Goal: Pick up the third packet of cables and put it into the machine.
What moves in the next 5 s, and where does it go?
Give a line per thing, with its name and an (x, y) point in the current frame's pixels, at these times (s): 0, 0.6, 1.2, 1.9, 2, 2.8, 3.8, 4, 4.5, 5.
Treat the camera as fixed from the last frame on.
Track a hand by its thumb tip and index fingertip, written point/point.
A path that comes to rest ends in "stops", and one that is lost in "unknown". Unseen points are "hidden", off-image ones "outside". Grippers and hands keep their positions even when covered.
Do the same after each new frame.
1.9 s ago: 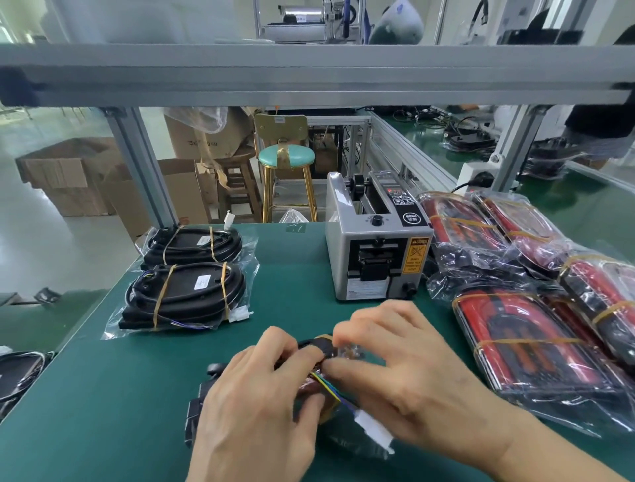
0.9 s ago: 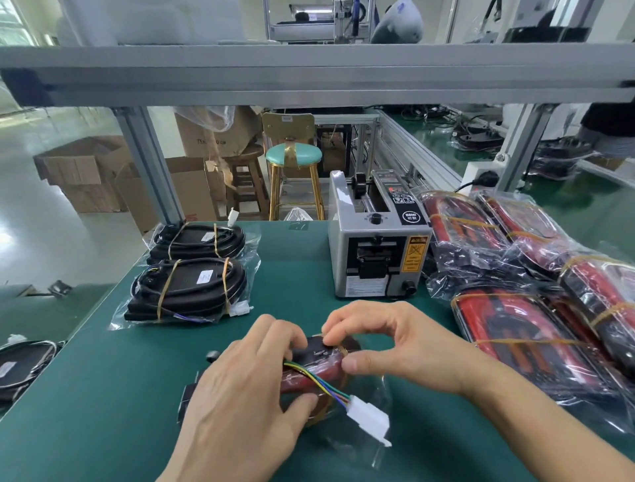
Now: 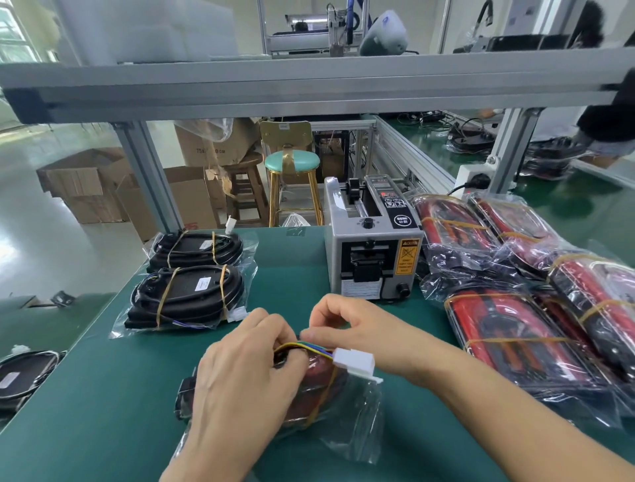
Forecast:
bagged red and black lamp with cable: (273, 390) (273, 388) (256, 353) (246, 310) (245, 307) (124, 369) (184, 220) (184, 223) (181, 220) (191, 223)
left hand: (299, 355)/(292, 363) (314, 334)/(291, 313) (230, 349)/(220, 302) (250, 439)/(210, 322) (222, 428)/(194, 316) (225, 295)/(192, 289) (157, 220)/(157, 234) (157, 225)/(153, 236) (149, 215)/(127, 230) (446, 319)/(433, 294)
right hand: (298, 337)/(311, 336) (306, 321)/(304, 328) (315, 298)/(289, 313) (291, 259)/(285, 265) (286, 248)/(283, 254) (130, 411)/(130, 345) (197, 207)/(227, 210) (200, 219)/(227, 222) (194, 228)/(222, 212) (598, 347)/(587, 318)

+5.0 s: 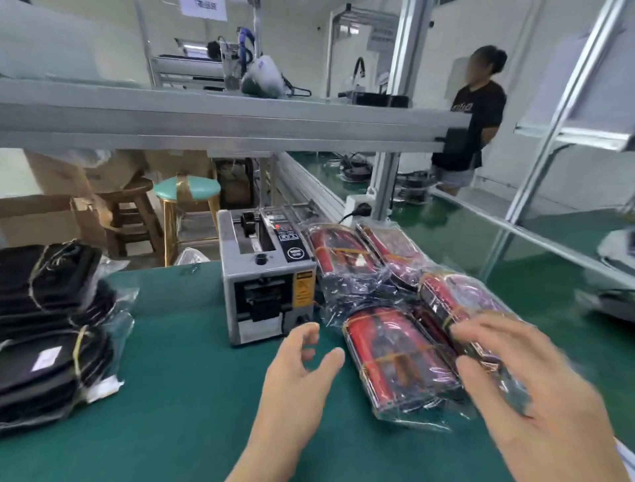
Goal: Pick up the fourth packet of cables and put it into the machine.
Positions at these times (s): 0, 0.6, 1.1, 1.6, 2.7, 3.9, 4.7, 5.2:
bagged red and black lamp with cable: (474, 316) (486, 315) (305, 419) (244, 411) (213, 377) (153, 393) (180, 381) (179, 379)
left hand: (340, 350)/(328, 326) (484, 310)/(449, 319) (292, 447)/(269, 373) (249, 374)/(237, 370) (237, 356)/(219, 304) (210, 362)/(188, 313) (250, 363)/(189, 315) (249, 360)/(197, 323)
right hand: (450, 361)/(440, 336) (470, 303)/(479, 286) (326, 358)/(311, 304) (270, 366)/(261, 332) (294, 311)/(289, 307) (274, 283)/(285, 289) (217, 318)/(214, 322) (213, 315)/(216, 320)

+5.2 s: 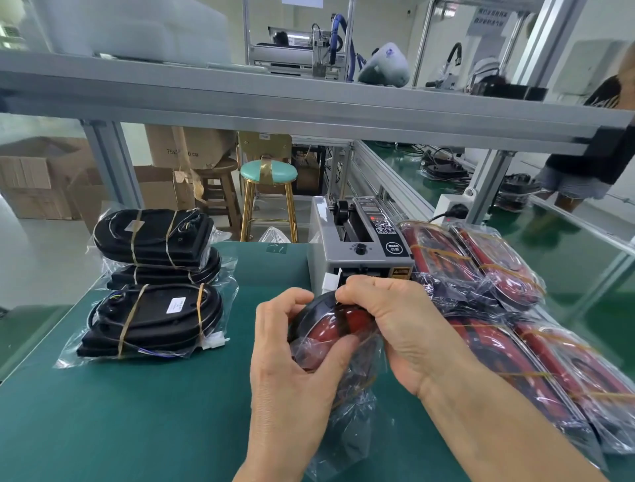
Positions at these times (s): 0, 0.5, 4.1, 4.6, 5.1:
bagged red and black lamp with cable: (337, 353) (337, 355) hidden (337, 369) (334, 372)
left hand: (360, 346)/(327, 302) (359, 340)/(343, 296) unknown

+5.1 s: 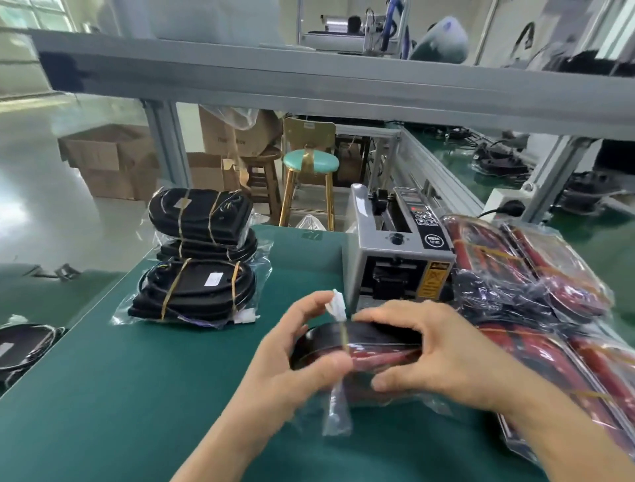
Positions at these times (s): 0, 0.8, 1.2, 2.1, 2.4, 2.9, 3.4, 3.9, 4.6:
bagged red and black lamp with cable: (357, 358) (335, 376) (319, 380) (322, 378) (320, 378) (319, 380) (321, 381) (337, 375) (346, 370)
left hand: (348, 365)/(339, 299) (319, 430)/(303, 360) (311, 431)/(287, 358) (343, 406)/(313, 353) (342, 407)/(320, 356) (344, 412)/(318, 357) (348, 415)/(328, 364) (350, 413)/(338, 380) (401, 401)/(387, 342)
right hand: (369, 389)/(344, 322) (398, 275)/(406, 283) (396, 271)/(410, 280) (328, 344)/(327, 358) (322, 357)/(322, 374) (330, 353)/(328, 364) (331, 364)/(328, 374) (355, 342)/(360, 301) (390, 366)/(388, 322)

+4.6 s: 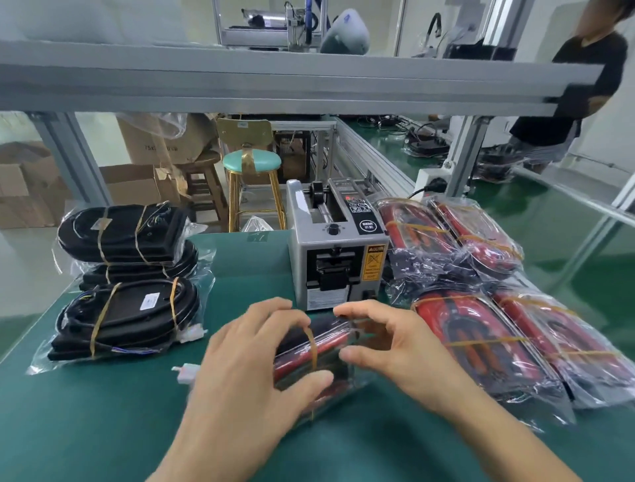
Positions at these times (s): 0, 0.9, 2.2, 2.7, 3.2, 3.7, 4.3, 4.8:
bagged red and black lamp with cable: (293, 368) (249, 391) (253, 397) (254, 400) (257, 394) (266, 362) (247, 356) (265, 337)
left hand: (344, 386)/(327, 333) (313, 383)/(309, 362) (319, 394)/(315, 344) (319, 390)/(327, 340) (325, 401)/(331, 343) (246, 412)/(224, 317) (253, 394)/(236, 318) (274, 353)/(241, 305)
right hand: (338, 353)/(330, 312) (338, 258)/(344, 261) (318, 323)/(322, 329) (319, 325)/(323, 333) (335, 327)/(323, 314) (295, 371)/(282, 298) (281, 347)/(269, 354) (347, 263)/(346, 261)

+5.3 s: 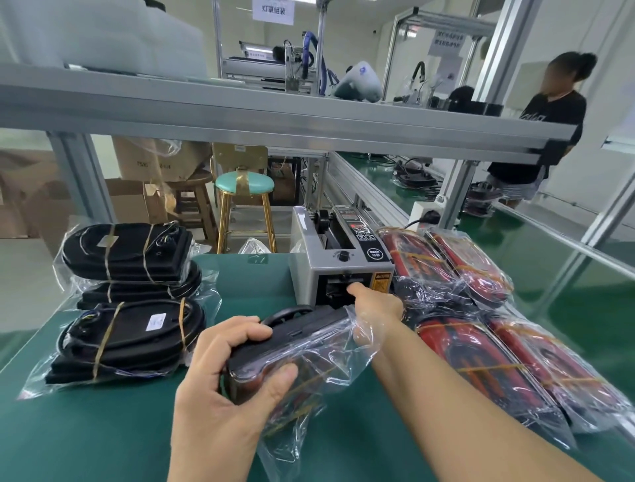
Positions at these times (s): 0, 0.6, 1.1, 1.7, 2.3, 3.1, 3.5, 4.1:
bagged red and black lamp with cable: (293, 360) (312, 357) (315, 357) (320, 360) (320, 367) (291, 388) (304, 385) (308, 375)
left hand: (302, 379)/(282, 335) (329, 366)/(315, 337) (330, 365)/(311, 327) (337, 363)/(339, 332) (337, 371)/(332, 343) (258, 392)/(255, 359) (282, 453)/(286, 428) (279, 392)/(261, 349)
right hand: (348, 289)/(358, 301) (331, 323)/(325, 327) (326, 332)/(322, 334) (329, 338)/(330, 347) (355, 313)/(356, 292) (317, 399)/(304, 343) (323, 405)/(313, 348) (375, 307)/(373, 305)

